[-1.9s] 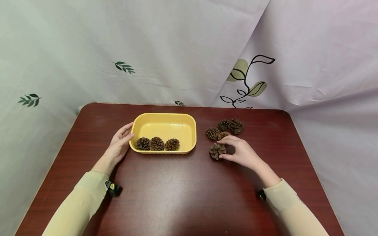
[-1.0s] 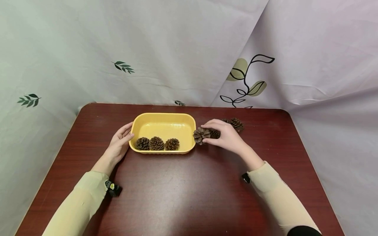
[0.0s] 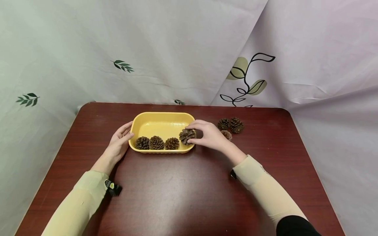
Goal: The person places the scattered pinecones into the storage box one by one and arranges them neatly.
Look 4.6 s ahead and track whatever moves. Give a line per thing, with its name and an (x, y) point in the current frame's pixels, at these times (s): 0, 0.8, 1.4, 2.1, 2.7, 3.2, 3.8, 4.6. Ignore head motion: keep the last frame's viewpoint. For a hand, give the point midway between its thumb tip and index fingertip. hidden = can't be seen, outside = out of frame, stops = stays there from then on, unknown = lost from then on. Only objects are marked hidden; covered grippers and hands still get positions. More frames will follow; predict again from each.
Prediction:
right hand: (182, 135) (179, 138) (179, 139) (179, 140) (179, 140) (189, 131) (212, 128) (222, 135)

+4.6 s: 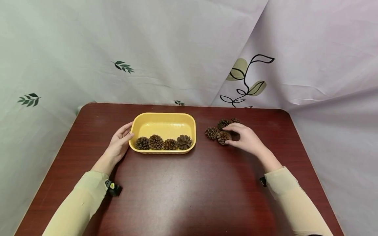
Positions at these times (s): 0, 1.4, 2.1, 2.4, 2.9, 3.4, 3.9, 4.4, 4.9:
round reddish-brown pinecone: (224, 138) (224, 137) (217, 131) (211, 127) (197, 121) (184, 119) (170, 120) (160, 122) (154, 125)
right hand: (221, 136) (219, 137) (213, 130) (206, 126) (193, 120) (179, 117) (164, 117) (153, 120) (146, 123)

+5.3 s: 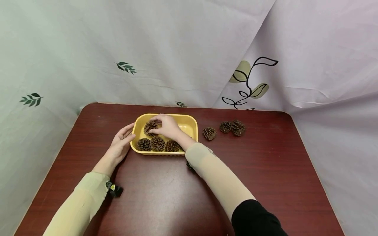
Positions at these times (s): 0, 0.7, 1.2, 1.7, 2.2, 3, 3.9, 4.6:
right hand: (143, 126) (139, 127) (140, 126) (152, 122) (171, 117) (196, 117) (204, 128) (203, 132)

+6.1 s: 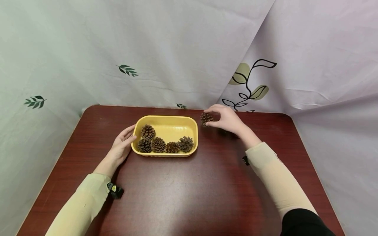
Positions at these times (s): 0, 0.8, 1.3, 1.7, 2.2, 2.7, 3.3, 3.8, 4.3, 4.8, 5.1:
small brown pinecone: (207, 119) (192, 116) (180, 119) (172, 121) (164, 125) (162, 128) (162, 130) (160, 132) stops
right hand: (202, 118) (186, 116) (174, 117) (166, 120) (156, 124) (153, 128) (153, 130) (153, 131) (154, 129) (163, 123) (172, 119)

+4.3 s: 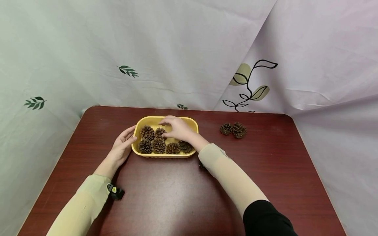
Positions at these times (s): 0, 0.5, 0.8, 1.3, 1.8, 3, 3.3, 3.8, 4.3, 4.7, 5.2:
large dark brown pinecone: (238, 131) (238, 131) (238, 131) (238, 131) (238, 131) (238, 131) (238, 131) (237, 131) (237, 131) (238, 131) (240, 122)
right hand: (154, 130) (163, 124) (172, 120) (189, 116) (206, 114) (234, 121) (235, 123) (234, 125) (234, 127) (236, 127) (236, 119)

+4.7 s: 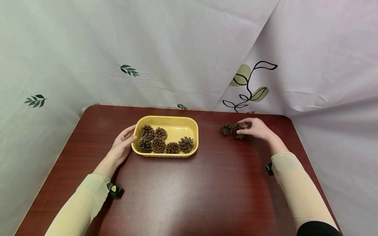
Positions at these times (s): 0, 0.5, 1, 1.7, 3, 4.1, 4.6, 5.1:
large dark brown pinecone: (238, 131) (240, 122) (231, 117) (213, 117) (180, 126) (175, 132) stops
right hand: (235, 128) (236, 119) (226, 115) (207, 114) (172, 124) (165, 131) stops

